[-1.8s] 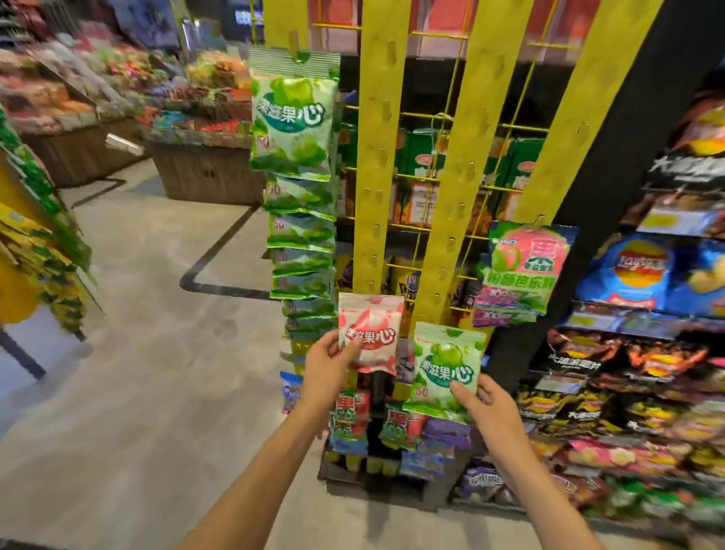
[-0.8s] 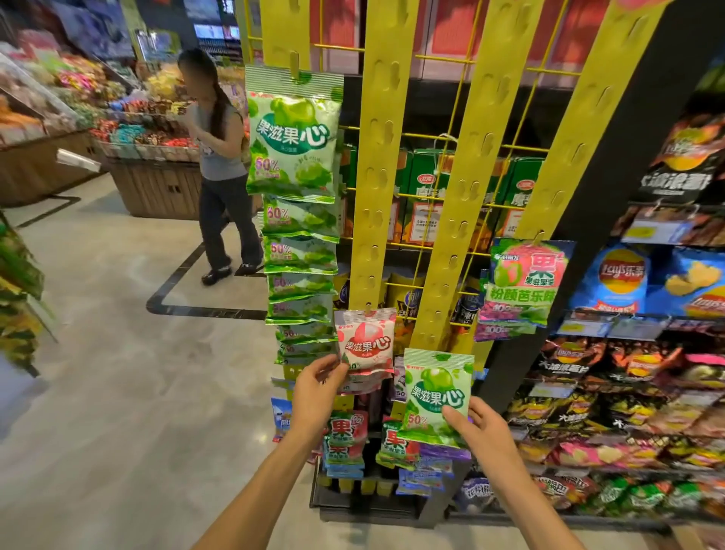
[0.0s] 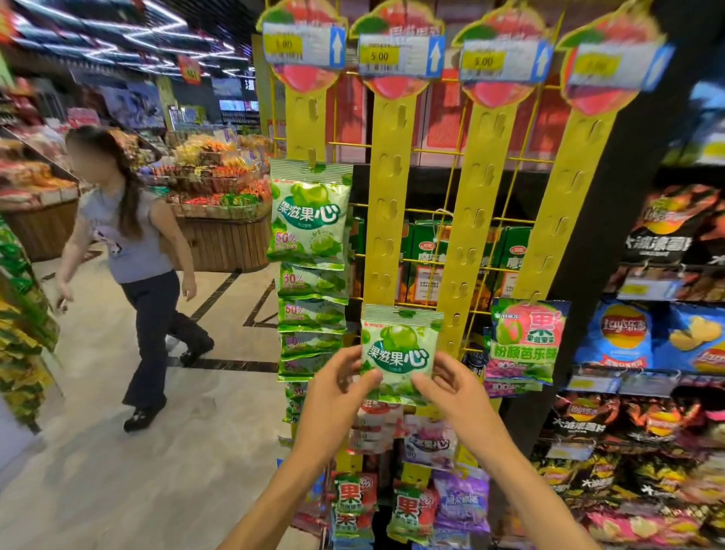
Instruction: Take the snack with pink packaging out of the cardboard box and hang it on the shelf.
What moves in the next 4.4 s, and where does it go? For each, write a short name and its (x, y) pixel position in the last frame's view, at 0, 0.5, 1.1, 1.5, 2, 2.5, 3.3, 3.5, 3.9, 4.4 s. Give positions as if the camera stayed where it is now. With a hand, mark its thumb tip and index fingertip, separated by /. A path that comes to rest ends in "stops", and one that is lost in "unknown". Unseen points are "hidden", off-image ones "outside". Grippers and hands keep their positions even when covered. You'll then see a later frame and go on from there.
green apple gummy packet: (399, 353) (358, 202) (306, 143) (306, 166) (299, 164) (302, 168) hidden hidden hidden hidden
left hand: (378, 372)/(372, 348) (337, 225)/(309, 175) (289, 159)/(271, 118) (288, 191)/(275, 146) (280, 212)/(270, 166) (287, 283)/(275, 232) outside outside outside outside
right hand: (412, 376)/(415, 354) (385, 230)/(386, 204) (330, 158)/(342, 112) (331, 187)/(348, 136) (331, 206)/(345, 154) (340, 278)/(357, 213) outside outside outside outside

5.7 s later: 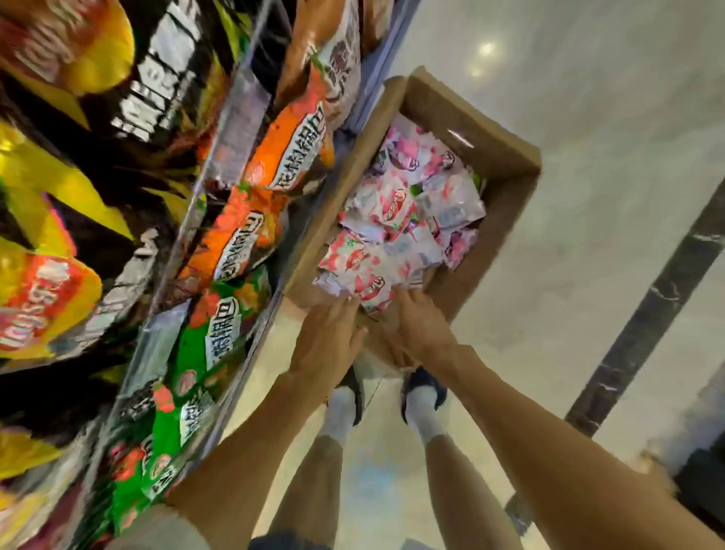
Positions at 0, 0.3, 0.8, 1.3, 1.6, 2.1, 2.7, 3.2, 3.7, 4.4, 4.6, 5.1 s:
pink peach gummy packet: (372, 284) (372, 284) (377, 284) (353, 270) (353, 264) (350, 264) (356, 308) hidden hidden hidden hidden hidden
pink peach gummy packet: (412, 252) (412, 252) (412, 252) (412, 252) (412, 252) (393, 263) (431, 314) hidden hidden hidden hidden hidden
left hand: (360, 329)/(352, 306) (351, 301)/(344, 288) (359, 284)/(342, 266) (356, 275)/(344, 264) (352, 268)/(342, 256) (350, 268)/(339, 256) (363, 319)/(355, 294) unknown
right hand: (377, 322)/(394, 289) (374, 298)/(385, 286) (389, 294)/(392, 289) (391, 281)/(394, 264) (422, 283)/(403, 241) (407, 281)/(399, 252) (432, 318)/(430, 285) unknown

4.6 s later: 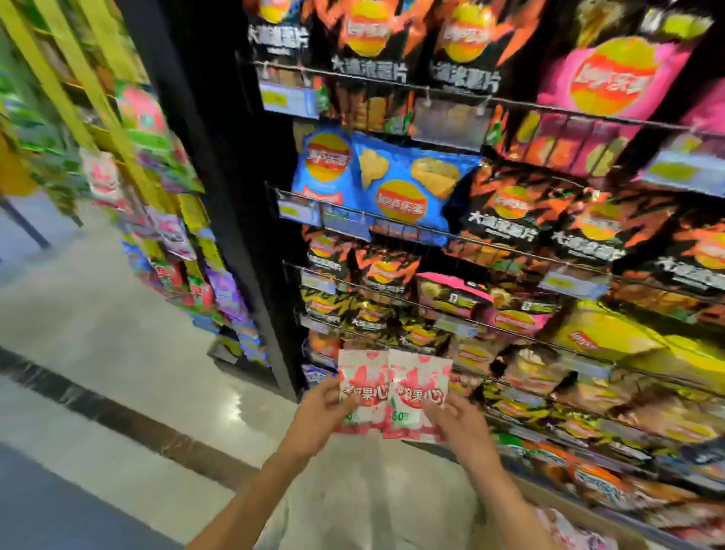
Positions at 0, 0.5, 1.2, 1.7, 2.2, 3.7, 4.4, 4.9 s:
pink peach gummy packet: (364, 391) (149, 360) (50, 232) (61, 171) (87, 152) hidden hidden hidden
pink peach gummy packet: (417, 396) (206, 346) (98, 227) (106, 199) (71, 192) (37, 107) (52, 125) (52, 125)
left hand: (358, 402)/(353, 385) (141, 368)/(144, 357) (39, 237)/(44, 231) (35, 160)/(65, 166) (69, 147)/(85, 151) (13, 107)/(20, 90) (39, 165)/(37, 134) (64, 229)/(79, 202)
right hand: (419, 403)/(428, 412) (212, 355)/(218, 349) (100, 230)/(107, 225) (85, 187)/(141, 193) (65, 191)/(71, 189) (35, 111)/(43, 94) (50, 146)/(62, 120) (82, 241)/(110, 205)

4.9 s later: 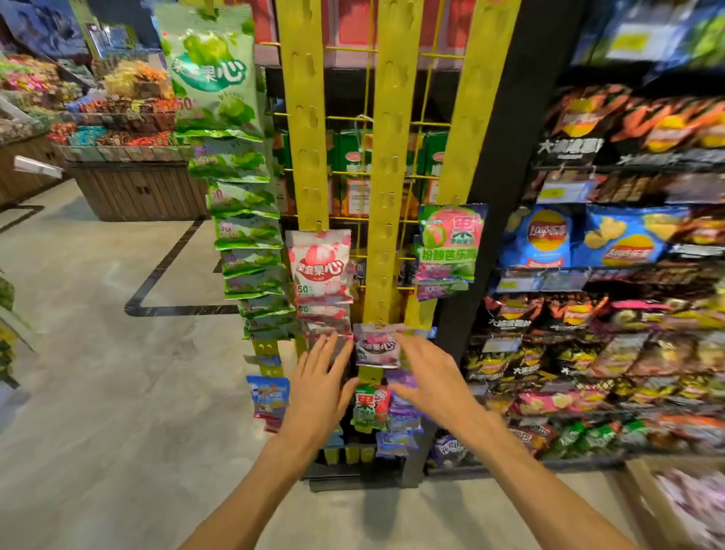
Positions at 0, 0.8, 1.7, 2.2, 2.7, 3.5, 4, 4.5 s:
pink peach gummy packet: hidden hidden hidden (680, 538) (680, 538) (680, 538) (677, 536) (679, 511)
left hand: (356, 376)/(348, 340) (686, 503)/(643, 481) outside outside outside (670, 488)/(663, 482) (676, 494)/(673, 489) (692, 497)/(677, 494)
right hand: (386, 382)/(394, 332) (720, 540)/outside outside outside outside (668, 515)/(694, 533) (685, 527)/(683, 527) (692, 504)/(686, 506)

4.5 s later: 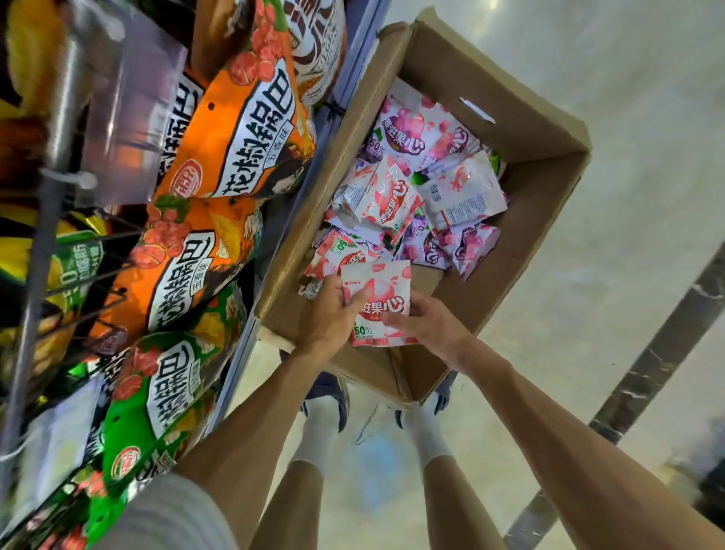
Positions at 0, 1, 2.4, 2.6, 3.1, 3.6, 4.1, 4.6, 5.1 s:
pink peach gummy packet: (378, 303) (329, 294) (338, 299) (335, 325) hidden hidden hidden hidden hidden
pink peach gummy packet: (341, 255) (356, 261) (422, 303) (441, 335) hidden hidden hidden hidden hidden
left hand: (376, 285)/(359, 281) (327, 292)/(312, 282) (338, 302)/(326, 285) (338, 335)/(320, 304) unknown
right hand: (381, 315)/(378, 304) (368, 281)/(376, 277) (422, 305)/(432, 305) (446, 350)/(452, 336) unknown

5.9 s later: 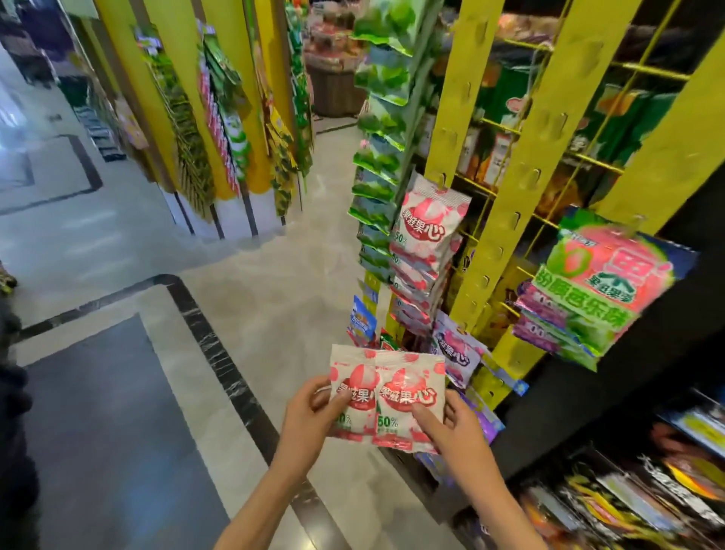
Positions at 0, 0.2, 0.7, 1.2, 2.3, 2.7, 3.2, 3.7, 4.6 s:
pink peach gummy packet: (355, 394) (361, 354) (372, 279) (420, 179) (412, 177) hidden hidden hidden hidden
pink peach gummy packet: (409, 400) (412, 371) (413, 316) (427, 314) (409, 259) (406, 159) (430, 145) (434, 110) (435, 151)
left hand: (349, 392)/(346, 382) (355, 352)/(354, 344) (368, 278)/(375, 270) (411, 171)/(418, 170) (379, 244)/(394, 214) (382, 173)/(392, 137) (399, 151)/(411, 122) (400, 141)/(412, 95) (400, 182)/(412, 135)
right hand: (411, 409)/(419, 390) (413, 376)/(425, 361) (408, 325)/(428, 318) (421, 321)/(442, 316) (408, 273)/(429, 265) (411, 176)/(453, 133) (437, 158)/(466, 131) (440, 138)/(463, 100) (437, 175)/(463, 139)

